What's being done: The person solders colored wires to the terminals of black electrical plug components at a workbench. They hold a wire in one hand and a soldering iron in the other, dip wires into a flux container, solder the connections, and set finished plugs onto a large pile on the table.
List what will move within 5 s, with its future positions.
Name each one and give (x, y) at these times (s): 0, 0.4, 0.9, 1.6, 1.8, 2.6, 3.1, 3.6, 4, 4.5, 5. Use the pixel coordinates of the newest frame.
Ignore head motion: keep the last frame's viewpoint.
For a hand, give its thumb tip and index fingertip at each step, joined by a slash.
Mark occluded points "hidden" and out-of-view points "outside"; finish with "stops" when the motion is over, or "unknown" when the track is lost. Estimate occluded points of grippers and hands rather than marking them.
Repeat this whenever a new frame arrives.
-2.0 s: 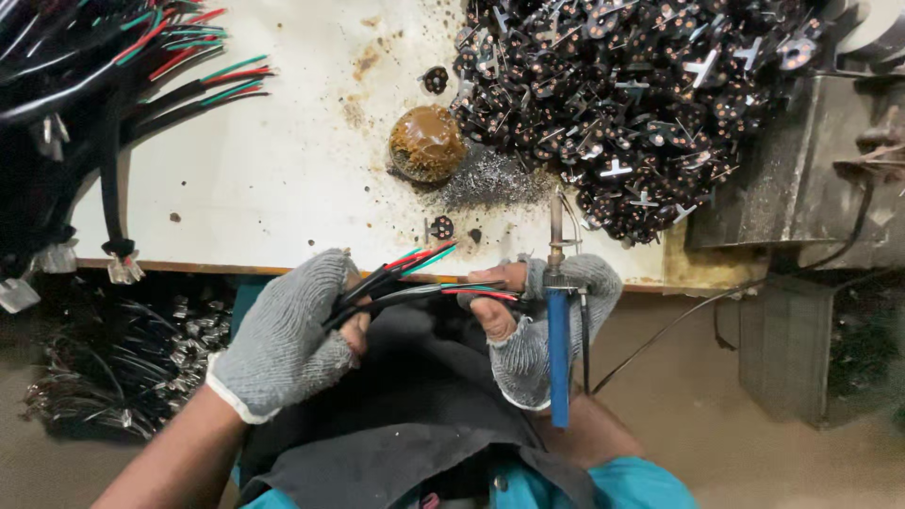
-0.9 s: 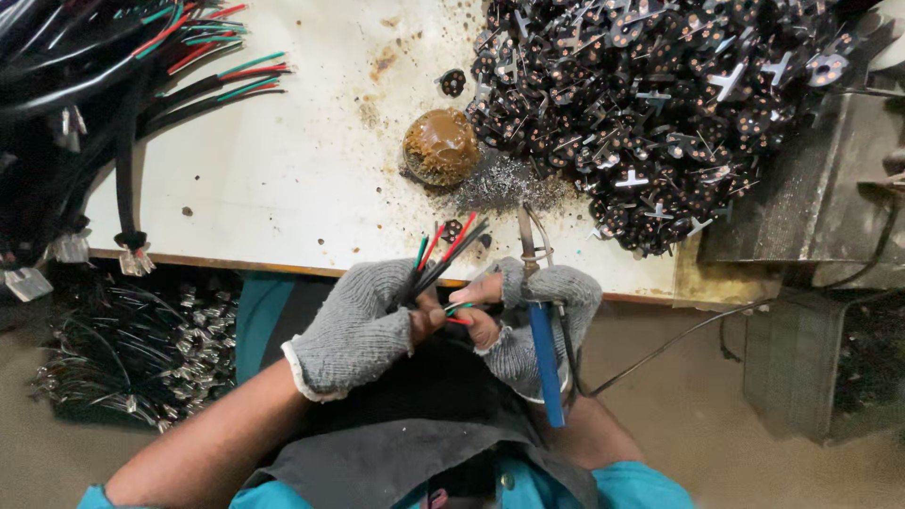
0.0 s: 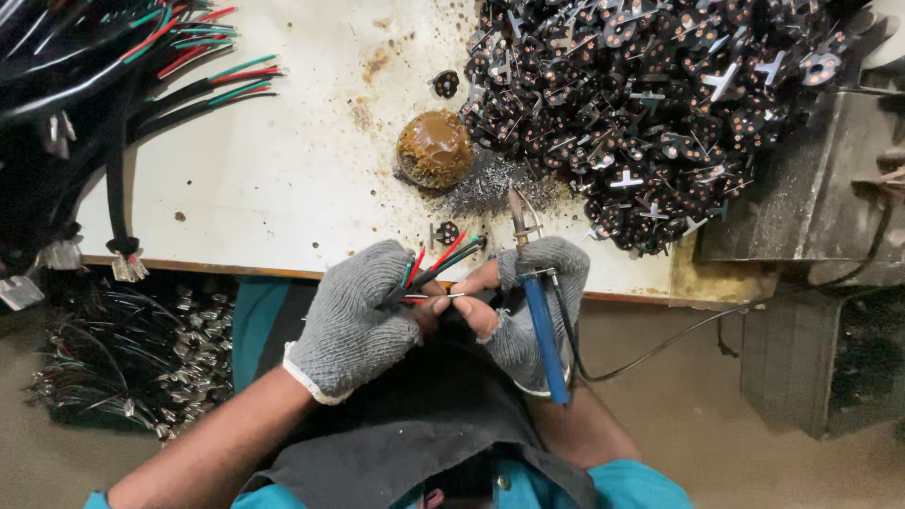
blue-handled soldering iron: (537, 297) (552, 272) (509, 261) (535, 295) (514, 320) (505, 331) stops
bunch of black cables with colored wires: (407, 288) (356, 212) (359, 172) (395, 254) (403, 252) (419, 253) stops
left hand: (439, 310)/(424, 296) (409, 227)/(391, 223) (410, 177)/(392, 176) (424, 259)/(406, 236) (427, 261)/(410, 228) (428, 266)/(413, 247) (430, 276)/(411, 244) (428, 264)/(410, 246) (426, 259)/(413, 240) (428, 269)/(410, 245) (429, 260)/(413, 241)
right hand: (459, 301)/(471, 292) (483, 249)/(537, 238) (472, 234)/(471, 219) (495, 305)/(499, 264) (477, 321)/(493, 274) (472, 310)/(473, 283) (474, 315)/(478, 291) (478, 310)/(481, 282) (481, 322)/(485, 301) (475, 315)/(474, 296) (479, 309)/(483, 288)

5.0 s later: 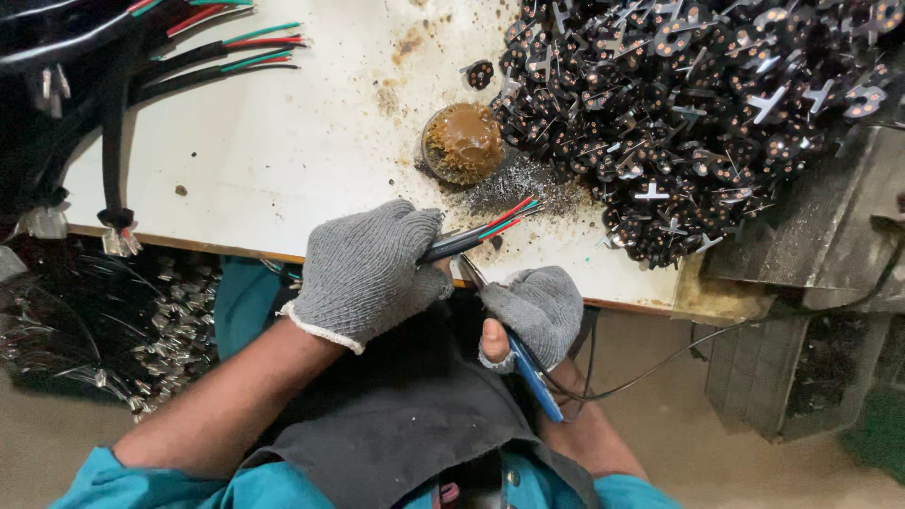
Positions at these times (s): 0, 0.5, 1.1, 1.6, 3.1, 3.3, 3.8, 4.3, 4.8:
blue-handled soldering iron: (513, 341) (537, 293) (552, 282) (538, 330) (541, 290) (538, 295) (539, 296) (563, 300) (561, 272)
bunch of black cables with colored wires: (433, 252) (435, 248) (436, 249) (436, 248) (417, 265) (416, 267) (416, 271) (378, 243) (371, 135)
round black plug insert: hidden (456, 252) hidden hidden hidden hidden hidden hidden (408, 108)
left hand: (441, 263)/(426, 243) (440, 262)/(424, 244) (442, 263)/(423, 245) (443, 264)/(424, 242) (447, 283)/(443, 264) (448, 282)/(442, 257) (439, 299)/(437, 276) (424, 249)/(393, 241) (421, 158)/(403, 155)
right hand: (487, 317)/(491, 294) (507, 267)/(536, 236) (495, 255)/(555, 232) (499, 302)/(498, 280) (464, 272)/(483, 269) (469, 277)/(480, 278) (471, 285)/(492, 269) (479, 279)/(502, 273) (498, 248)/(563, 241)

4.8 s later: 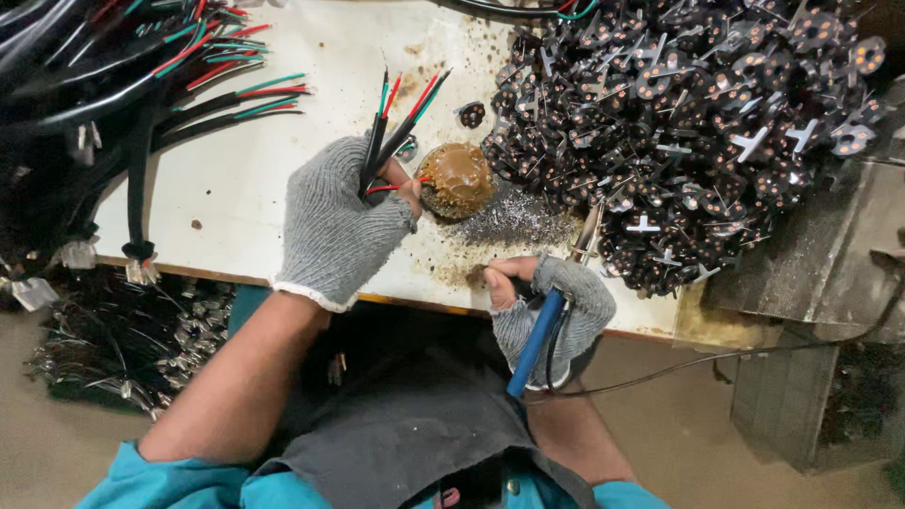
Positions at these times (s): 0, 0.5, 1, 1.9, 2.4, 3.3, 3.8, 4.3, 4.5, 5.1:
blue-handled soldering iron: (553, 303) (553, 305) (563, 309) (487, 317) (544, 336) (492, 322) (490, 325) (494, 374) stops
bunch of black cables with colored wires: (369, 173) (344, 174) (344, 218) (400, 281) (398, 276) (416, 273) (420, 275) (424, 276) stops
round black plug insert: (404, 147) (386, 129) (383, 191) (441, 280) (441, 278) (443, 278) (445, 278) (449, 279) (449, 278) hidden
left hand: (416, 193)/(399, 191) (397, 175)/(377, 184) (387, 237)/(372, 235) (425, 297)/(408, 276) (422, 292)/(406, 280) (431, 289)/(415, 267) (433, 285)/(418, 271) stops
right hand: (492, 278)/(555, 273) (491, 276)/(545, 275) (506, 278)/(573, 281) (454, 290)/(462, 266) (513, 325)/(519, 304) (439, 296)/(454, 270) (443, 293)/(455, 270) (464, 350)/(471, 332) (469, 348)/(472, 324) (471, 346)/(469, 322)

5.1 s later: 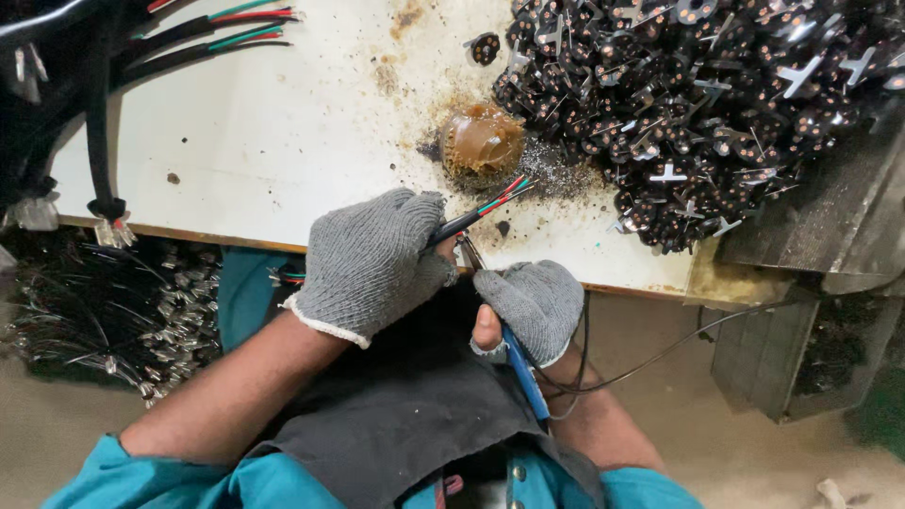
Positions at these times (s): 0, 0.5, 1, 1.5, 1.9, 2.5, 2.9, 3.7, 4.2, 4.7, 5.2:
blue-handled soldering iron: (508, 329) (508, 328) (518, 329) (506, 333) (508, 332) (592, 297) (707, 251) (553, 281) (552, 260) (530, 273) (533, 283)
round black plug insert: hidden hidden hidden hidden hidden hidden hidden (504, 254) (509, 226) (514, 224) (505, 226)
right hand: (481, 307)/(479, 282) (480, 306)/(485, 279) (492, 309)/(494, 282) (481, 311)/(479, 286) (480, 309)/(482, 284) (576, 285)/(608, 241) (654, 195)/(722, 211) (506, 261)/(540, 244) (507, 232)/(527, 222) (504, 241)/(513, 237) (496, 237)/(506, 238)

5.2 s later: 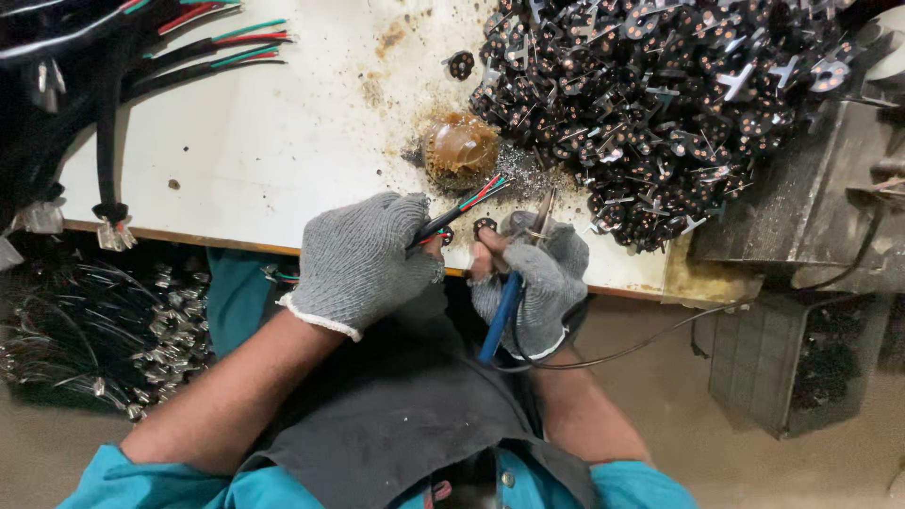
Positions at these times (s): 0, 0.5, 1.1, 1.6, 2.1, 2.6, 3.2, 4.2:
blue-handled soldering iron: (513, 281) (508, 297) (555, 317) (514, 334) (489, 343) (490, 319) (497, 314) (550, 342)
bunch of black cables with colored wires: (424, 232) (406, 248) (408, 302) (179, 270) (229, 229) (248, 237) (264, 259) (429, 336)
round black plug insert: (444, 236) (450, 257) (399, 246) (293, 182) (289, 118) (293, 111) (356, 173) hidden
left hand: (435, 241)/(412, 232) (434, 262)/(415, 238) (421, 325)/(425, 302) (69, 208)/(185, 227) (45, 120)/(142, 136) (49, 136)/(143, 166) (136, 274)/(253, 255) (450, 367)/(459, 276)
right hand: (477, 240)/(487, 239) (431, 282)/(451, 236) (460, 318)/(478, 279) (422, 349)/(445, 314) (420, 352)/(427, 338) (416, 327)/(422, 295) (419, 328)/(426, 304) (465, 325)/(478, 313)

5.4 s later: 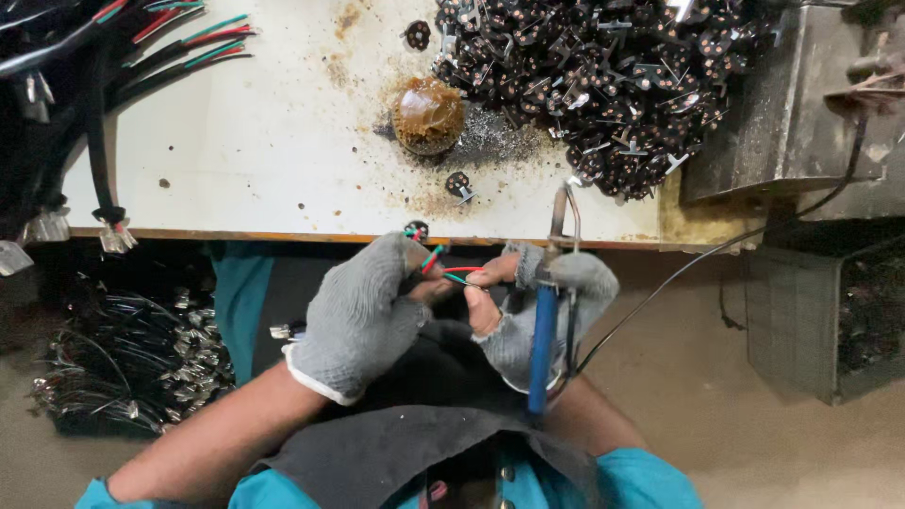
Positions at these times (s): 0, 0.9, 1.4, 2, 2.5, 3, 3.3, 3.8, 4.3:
blue-handled soldering iron: (546, 300) (534, 266) (516, 207) (492, 221) (493, 210) (475, 230) (502, 266) (499, 288) (499, 290)
bunch of black cables with colored wires: (419, 274) (399, 272) (330, 139) (348, 134) (287, 228) (369, 220) (388, 222) (392, 222) (397, 224)
round black plug insert: (416, 230) (419, 224) (343, 102) (360, 84) (313, 183) (379, 171) (394, 172) stops
round black plug insert: (457, 184) (457, 184) (457, 184) (446, 175) (439, 180) (422, 208) stops
left hand: (436, 298)/(431, 262) (436, 269)/(423, 264) (377, 134)/(361, 131) (392, 128)/(374, 123) (336, 221)/(312, 208) (399, 220)/(383, 197) (409, 234)/(400, 208) stops
right hand: (466, 292)/(486, 276) (458, 269)/(477, 257) (454, 189)/(495, 173) (457, 181)/(460, 184) (436, 200)/(459, 177) (409, 229)/(441, 183) (462, 265)/(482, 222) (464, 265)/(466, 250) (466, 270)/(462, 248)

